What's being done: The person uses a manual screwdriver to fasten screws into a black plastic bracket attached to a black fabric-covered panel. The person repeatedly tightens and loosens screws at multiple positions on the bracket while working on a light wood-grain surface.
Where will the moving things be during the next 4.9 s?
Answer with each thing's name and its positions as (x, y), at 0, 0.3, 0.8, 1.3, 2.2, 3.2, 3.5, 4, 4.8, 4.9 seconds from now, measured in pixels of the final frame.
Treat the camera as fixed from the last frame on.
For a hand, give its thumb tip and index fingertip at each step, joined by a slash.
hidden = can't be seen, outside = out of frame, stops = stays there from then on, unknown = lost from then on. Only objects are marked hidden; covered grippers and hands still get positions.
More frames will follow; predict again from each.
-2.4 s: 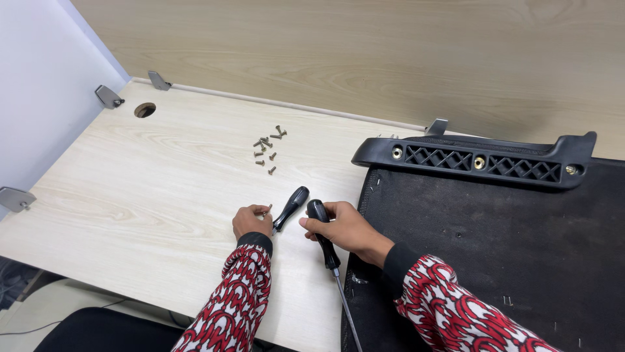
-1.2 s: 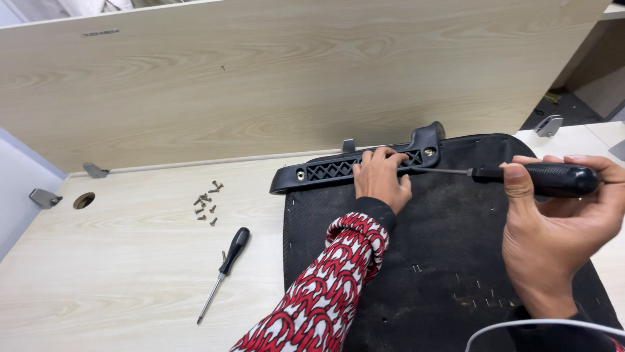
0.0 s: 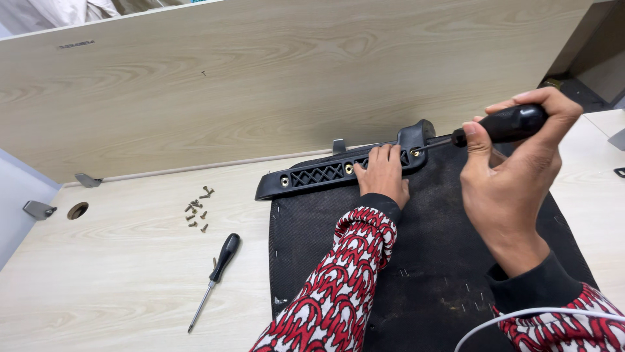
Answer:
black-handled screwdriver: (469, 136) (439, 137) (456, 137) (477, 133) (461, 128) (443, 118) (439, 112) (427, 114) (478, 136) (475, 135)
brass screw: (416, 153) (416, 153) (416, 153) (416, 153) (412, 155) (391, 163) (391, 161) stops
left hand: (405, 183)/(395, 144) (397, 177)/(394, 142) (393, 176)/(392, 150) (394, 176)/(397, 151) (389, 179)/(397, 155) (366, 197)/(376, 160) (367, 197)/(376, 160) (368, 194)/(375, 159) (397, 181)/(370, 148) (397, 180)/(369, 149)
right hand: (460, 119)/(515, 103) (425, 142)/(450, 116) (471, 108)/(504, 104) (523, 104)/(542, 109) (479, 104)/(518, 99) (454, 95)/(496, 62) (455, 80)/(490, 48) (441, 72)/(472, 57) (500, 129)/(501, 122) (496, 127)/(497, 121)

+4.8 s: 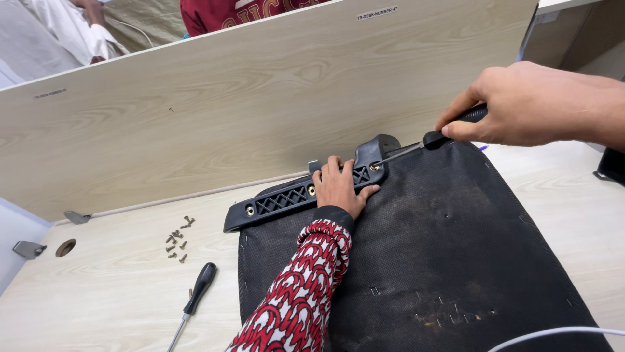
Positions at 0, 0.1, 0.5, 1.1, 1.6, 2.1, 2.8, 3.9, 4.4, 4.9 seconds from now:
black-handled screwdriver: (436, 139) (434, 138) (435, 137) (424, 133) (428, 129) (399, 127) (424, 136) (433, 132) (435, 133) (427, 133)
brass screw: (375, 166) (374, 167) (375, 167) (373, 160) hidden hidden (379, 160) stops
left hand: (378, 188)/(350, 160) (378, 188)/(349, 161) (373, 190)/(350, 163) (374, 191)/(366, 150) (375, 193)/(372, 159) (373, 203)/(372, 158) (376, 198)/(372, 159) (370, 183)/(368, 149) (371, 187)/(366, 152) (373, 185)/(364, 159)
right hand: (452, 131)/(455, 124) (448, 129)/(452, 123) (453, 143)/(452, 124) (438, 125)/(446, 116) (443, 127)/(438, 90) (376, 126)/(418, 97) (418, 124)/(476, 107) (420, 131)/(474, 105) (442, 117)/(498, 99) (436, 124)/(486, 98)

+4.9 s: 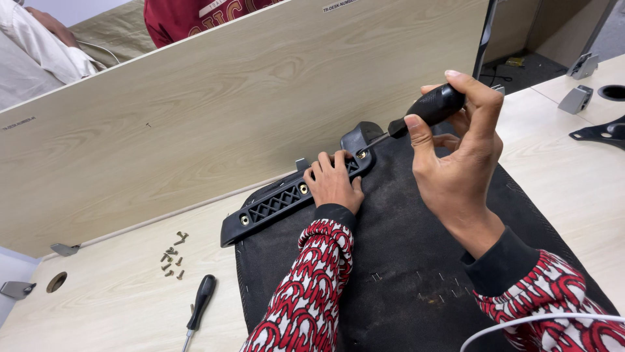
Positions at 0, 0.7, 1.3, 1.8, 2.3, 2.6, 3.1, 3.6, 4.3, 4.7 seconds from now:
black-handled screwdriver: (400, 126) (274, 268) (198, 333) (236, 315) stops
black-handled screwdriver: (193, 323) (193, 323) (193, 323) (193, 323) (172, 348) (126, 350) (325, 200) (381, 147) (358, 134) (341, 139)
brass screw: (362, 154) (358, 167) stops
left hand: (358, 181)/(347, 156) (296, 271)/(292, 291) (230, 344)/outside (224, 329)/(206, 331) (205, 345)/(191, 336) (189, 338)/(183, 322) (339, 207)/(337, 179) (370, 188)/(334, 149) (353, 187)/(332, 158) (353, 190)/(334, 162)
right hand: (406, 116)/(450, 88) (298, 233)/(307, 183) outside/(200, 329) outside/(204, 339) outside/(210, 344) (260, 310)/(258, 282) (348, 177)/(373, 133) (391, 149)/(419, 113) (341, 129)/(366, 94) (337, 135)/(324, 108)

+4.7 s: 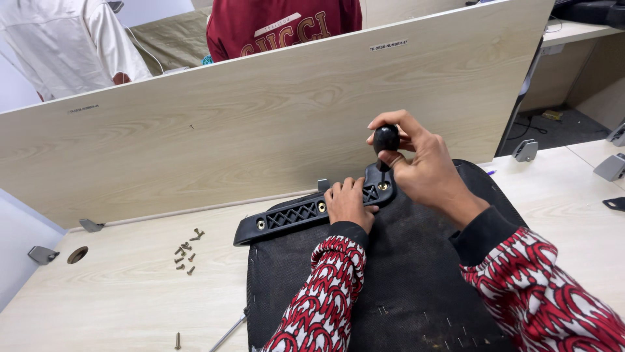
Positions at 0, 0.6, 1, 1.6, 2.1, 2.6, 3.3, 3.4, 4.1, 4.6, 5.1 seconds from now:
black-handled screwdriver: (385, 156) (402, 156) (400, 158) (396, 148) (398, 142) (397, 147) (417, 156) (418, 154) (419, 167) (410, 161) (421, 153)
brass screw: (384, 186) (383, 185) (386, 184) (384, 182) (392, 183) (389, 183) (392, 181) stops
left hand: (375, 210)/(362, 179) (374, 210)/(361, 176) (377, 219)/(365, 175) (371, 220)/(370, 176) (378, 223)/(377, 177) (375, 223)/(376, 179) (388, 206)/(368, 176) (388, 206)/(368, 177) (386, 203)/(366, 174) stops
right hand: (378, 153)/(372, 126) (425, 102)/(417, 116) (417, 105)/(411, 123) (420, 100)/(405, 105) (419, 85)/(401, 99) (412, 91)/(398, 118) (425, 148)/(442, 143) (424, 151)/(434, 140) (436, 168)/(427, 158) (426, 161)/(418, 156) (441, 151)/(440, 143)

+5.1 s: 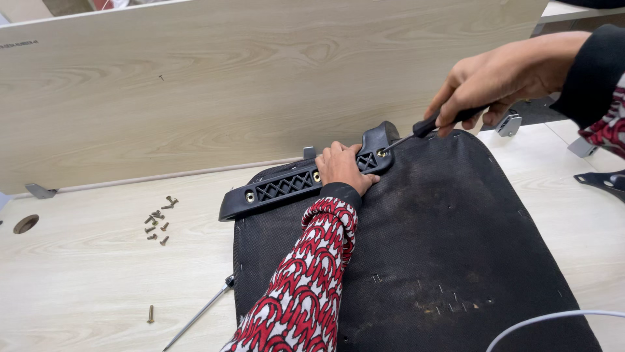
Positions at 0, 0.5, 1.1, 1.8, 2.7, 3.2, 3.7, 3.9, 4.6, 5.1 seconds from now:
black-handled screwdriver: (426, 126) (426, 123) (417, 126) (418, 121) (406, 124) (396, 116) (400, 122) (398, 121) (399, 119) (400, 115)
right hand: (446, 125)/(441, 116) (443, 105)/(451, 106) (430, 127)/(429, 113) (439, 32)/(430, 77) (420, 63)/(412, 94) (399, 45)/(408, 66) (413, 63)/(395, 96) (409, 62)/(398, 81) (404, 59)/(395, 91) (407, 50)/(404, 58)

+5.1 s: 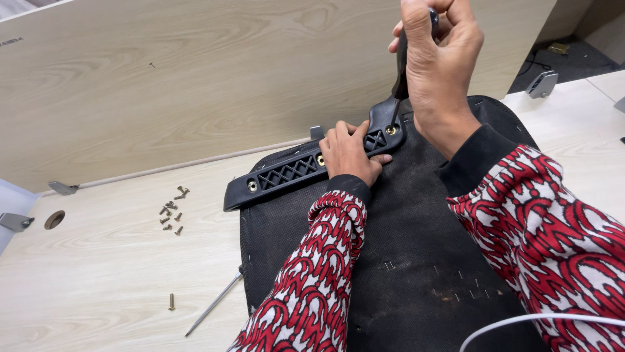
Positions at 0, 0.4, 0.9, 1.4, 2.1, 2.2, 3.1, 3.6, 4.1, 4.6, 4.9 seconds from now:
black-handled screwdriver: (401, 85) (397, 83) (401, 84) (411, 84) (408, 83) (408, 85) (388, 80) (389, 77) (384, 85) (375, 89) (387, 82)
right hand: (404, 5)/(402, 16) (411, 3)/(392, 31) (431, 9)/(404, 33) outside/(435, 49) outside/(416, 30) (432, 21)/(422, 28) (373, 53)/(401, 20) (371, 52)/(400, 20) (370, 54)/(395, 48) (362, 65)/(372, 46) (382, 54)/(391, 23)

